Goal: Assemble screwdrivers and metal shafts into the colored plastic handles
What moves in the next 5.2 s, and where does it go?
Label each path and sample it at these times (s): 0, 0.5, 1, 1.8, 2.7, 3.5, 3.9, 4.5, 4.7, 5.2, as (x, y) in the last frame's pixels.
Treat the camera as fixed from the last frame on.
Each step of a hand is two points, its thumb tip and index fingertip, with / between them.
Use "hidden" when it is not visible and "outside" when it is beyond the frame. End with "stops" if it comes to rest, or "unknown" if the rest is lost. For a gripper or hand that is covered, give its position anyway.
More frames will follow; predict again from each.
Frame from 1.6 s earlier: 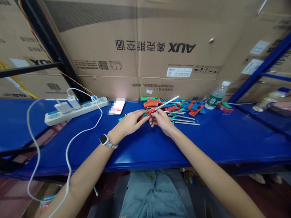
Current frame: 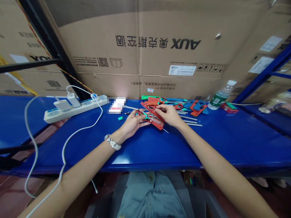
red plastic lighter handle shell: (154, 119) (153, 118) (154, 119) (151, 117) (147, 114) (146, 109) (146, 111) (148, 111) (149, 111) (152, 107)
metal shaft with green fittings: (131, 108) (131, 106) (130, 106) (131, 99) (129, 105) (124, 104) (125, 103) (124, 106) stops
left hand: (147, 116)/(143, 111) (146, 117)/(143, 109) (146, 116)/(143, 108) (147, 112)/(143, 110) (142, 105)/(143, 109) (137, 103)/(132, 105) (138, 102)/(132, 105) (140, 106)/(136, 108) (142, 108)/(139, 111) (145, 108)/(147, 105)
right hand: (154, 110)/(153, 111) (158, 113)/(155, 111) (153, 112)/(153, 114) (151, 112)/(152, 118) (147, 112)/(151, 119) (150, 109)/(150, 112) (152, 112)/(151, 111) (155, 111)/(154, 110) (155, 111)/(155, 111) (157, 107)/(155, 111)

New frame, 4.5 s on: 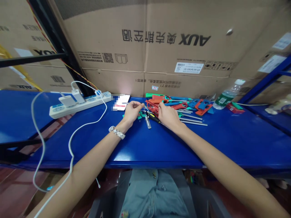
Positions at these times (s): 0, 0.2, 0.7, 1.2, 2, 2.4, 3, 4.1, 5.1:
red plastic lighter handle shell: (153, 109) (154, 109) (157, 105) (159, 113) (161, 105) (178, 105) (201, 102) stops
metal shaft with green fittings: (128, 104) (127, 103) (127, 103) (132, 104) (134, 105) stops
black and yellow screwdriver: (154, 118) (154, 118) (154, 118) (154, 118) (154, 118) (154, 118) (154, 118) (154, 118) (180, 97)
red lighter handle with metal shaft: hidden hidden hidden hidden hidden hidden (157, 101) (172, 98) (155, 109)
left hand: (145, 103)/(141, 105) (146, 106)/(143, 108) (151, 105)/(152, 102) (153, 111)/(153, 107) (152, 106)/(150, 103) (175, 101)/(175, 103) (180, 99)/(181, 100) (169, 100)/(168, 96) (149, 115)/(147, 109)
right hand: (159, 109)/(159, 108) (160, 109)/(159, 109) (162, 105)/(160, 109) (165, 114)/(164, 114) (162, 112)/(164, 105) (174, 107)/(174, 100) (204, 99)/(206, 95) (172, 115)/(171, 116) (176, 99)/(181, 102)

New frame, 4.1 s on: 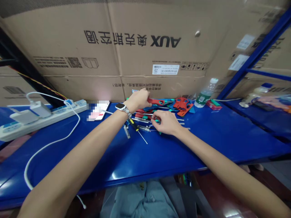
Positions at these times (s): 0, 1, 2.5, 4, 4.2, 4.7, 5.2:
black and yellow screwdriver: (135, 125) (159, 101) (133, 110) stops
red lighter handle with metal shaft: (153, 102) (132, 117) (140, 131) (141, 133) (141, 132) (140, 132) (138, 134)
small green plastic collar: hidden (154, 112) (162, 129) hidden hidden hidden hidden
left hand: (150, 105)/(149, 101) (124, 125)/(123, 117) (136, 136)/(135, 130) (136, 136)/(135, 130) (136, 135)/(134, 131) (136, 135)/(135, 130) (131, 107)/(136, 102)
right hand: (153, 121)/(153, 121) (156, 104)/(161, 106) (123, 118)/(130, 117) (125, 121)/(129, 120) (123, 115)/(129, 120) (122, 119)/(128, 119) (125, 120)/(127, 122)

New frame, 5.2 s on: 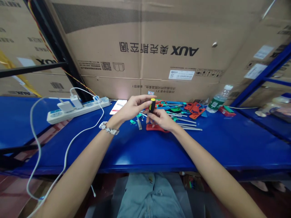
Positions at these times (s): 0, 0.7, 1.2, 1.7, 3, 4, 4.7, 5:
black and yellow screwdriver: (152, 106) (151, 106) (146, 107) (150, 107) stops
right hand: (146, 114)/(145, 118) (143, 114)/(145, 117) (139, 116)/(145, 117) (144, 114)/(150, 116) (141, 115)/(146, 116) (144, 113)/(148, 116) (146, 114)/(145, 116) (143, 113)/(150, 117)

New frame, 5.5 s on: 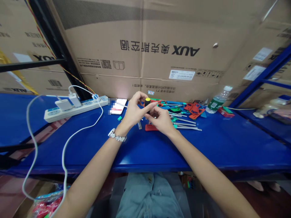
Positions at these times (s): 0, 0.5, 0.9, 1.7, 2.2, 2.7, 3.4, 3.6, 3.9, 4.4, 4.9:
black and yellow screwdriver: (148, 106) (149, 106) (149, 106) (156, 104) (166, 104) (165, 105) (166, 105) (166, 105) (168, 104) (172, 101) (183, 96)
red lighter handle with metal shaft: (155, 128) (155, 128) (155, 128) (155, 128) (157, 128) (157, 128) (157, 128) (157, 128) (157, 127) (159, 128) (154, 118)
left hand: (155, 102)/(149, 100) (155, 102)/(151, 100) (155, 104)/(148, 102) (144, 112)/(142, 116) (148, 125)/(146, 124) unknown
right hand: (143, 114)/(152, 117) (142, 113)/(149, 115) (142, 115)/(149, 114) (149, 111)/(150, 112) (159, 105)/(159, 109) (158, 106)/(159, 110) (158, 107)/(160, 111) (158, 108)/(160, 111) (159, 107)/(162, 110) (164, 102)/(164, 106) (173, 101)/(169, 105)

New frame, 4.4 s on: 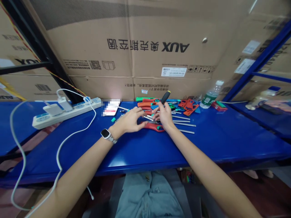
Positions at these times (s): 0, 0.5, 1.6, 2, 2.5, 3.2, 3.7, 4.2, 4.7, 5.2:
black and yellow screwdriver: (165, 99) (173, 93) (145, 122) (142, 119) stops
red lighter handle with metal shaft: (153, 127) (148, 118) (135, 108) (140, 111) (153, 127) (156, 132) (156, 138) (153, 137) (154, 137) (156, 133)
small green plastic collar: hidden hidden (148, 103) (153, 104) (147, 106) (141, 112) (131, 101) (132, 97) (128, 93) hidden
left hand: (147, 121)/(146, 118) (148, 122)/(143, 117) (135, 111)/(130, 111) (140, 114)/(134, 114) (141, 108)/(138, 118) (145, 110)/(144, 113) (130, 92)/(134, 100) (128, 86)/(132, 95) (123, 82)/(130, 92) (135, 106)/(136, 109)
right hand: (157, 100)/(157, 104) (164, 100)/(161, 103) (149, 126)/(151, 125) (142, 116)/(146, 116) (145, 106)/(144, 111) (140, 112)/(139, 119) (139, 118)/(140, 122) (136, 115)/(139, 120) (135, 115)/(139, 121) (143, 111)/(144, 115)

